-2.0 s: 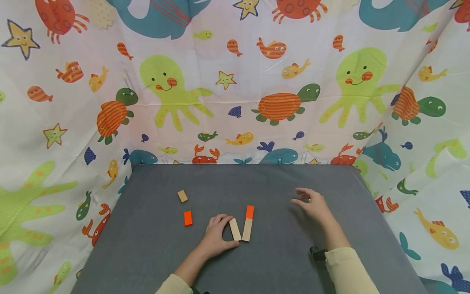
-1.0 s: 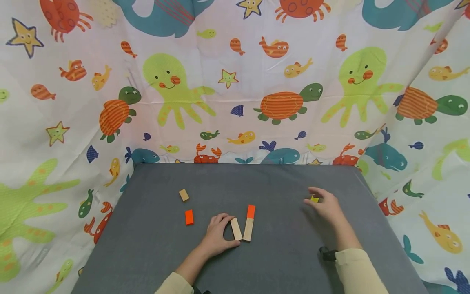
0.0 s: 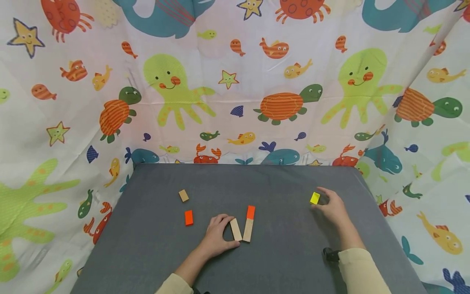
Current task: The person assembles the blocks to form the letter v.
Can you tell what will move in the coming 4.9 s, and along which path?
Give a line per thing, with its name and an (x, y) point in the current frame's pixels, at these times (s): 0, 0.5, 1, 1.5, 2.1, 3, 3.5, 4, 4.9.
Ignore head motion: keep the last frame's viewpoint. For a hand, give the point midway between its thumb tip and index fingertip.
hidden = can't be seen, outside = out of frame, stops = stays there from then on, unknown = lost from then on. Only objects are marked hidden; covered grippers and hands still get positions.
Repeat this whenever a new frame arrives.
yellow block: (315, 198) (315, 198) (315, 199) (314, 198) (310, 195) (302, 195) (297, 194) (292, 196) (283, 196)
right hand: (315, 196) (314, 197) (315, 199) (314, 198) (310, 196) (301, 194) (296, 193) (292, 195) (284, 195)

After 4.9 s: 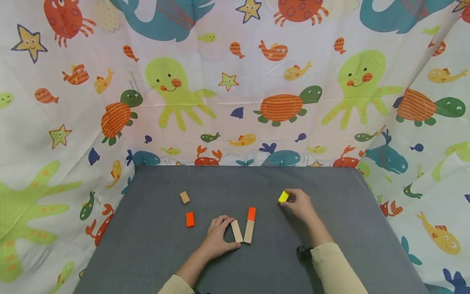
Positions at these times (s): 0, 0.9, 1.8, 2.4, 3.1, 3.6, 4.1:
yellow block: (283, 197) (275, 196) (264, 196) (259, 197) (254, 199) stops
right hand: (284, 197) (275, 196) (265, 195) (259, 196) (254, 198) stops

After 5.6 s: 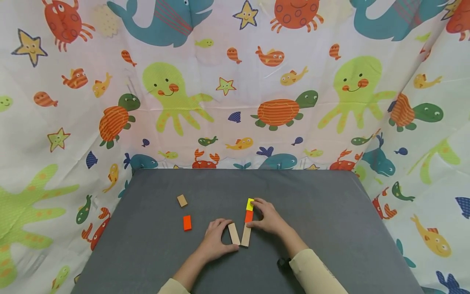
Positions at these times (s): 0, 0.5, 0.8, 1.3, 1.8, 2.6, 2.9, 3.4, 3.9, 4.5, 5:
orange-red block: (187, 223) (187, 223) (187, 223) (187, 223) (187, 223) (189, 222) (193, 219) (200, 216) (204, 213) (209, 212) (212, 210)
left hand: (238, 231) (222, 217) (210, 213) (196, 215) (192, 218) (193, 221) (198, 218) (205, 215) (209, 211) (214, 209) (217, 209)

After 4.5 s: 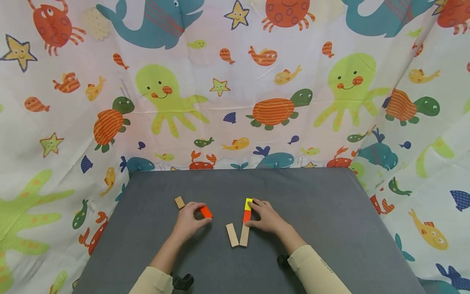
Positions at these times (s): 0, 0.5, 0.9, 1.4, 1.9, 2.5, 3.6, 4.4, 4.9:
orange-red block: (206, 213) (209, 211) (212, 212) (214, 211) (217, 211) (222, 212) (228, 219) stops
left hand: (211, 210) (215, 210) (217, 210) (219, 209) (222, 209) (227, 209) (233, 216) stops

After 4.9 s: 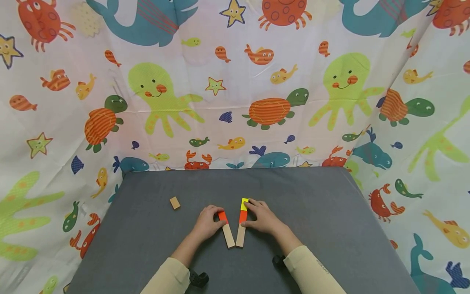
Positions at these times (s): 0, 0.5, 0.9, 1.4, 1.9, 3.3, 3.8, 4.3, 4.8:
left hand: (228, 215) (223, 212) (210, 208) (201, 208) (196, 207) (182, 201) stops

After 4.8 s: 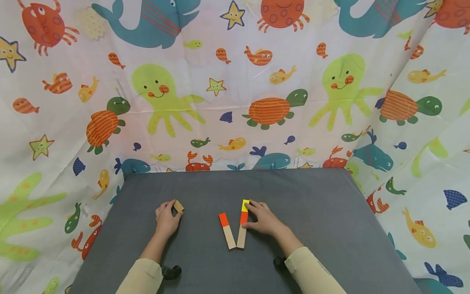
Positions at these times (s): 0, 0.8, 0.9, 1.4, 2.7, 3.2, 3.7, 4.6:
short plain wooden block: (178, 207) (179, 207) (179, 207) (180, 207) (186, 206) (187, 207) (190, 207) (192, 206)
left hand: (181, 205) (182, 205) (182, 205) (183, 205) (189, 205) (191, 206) (193, 205) (196, 205)

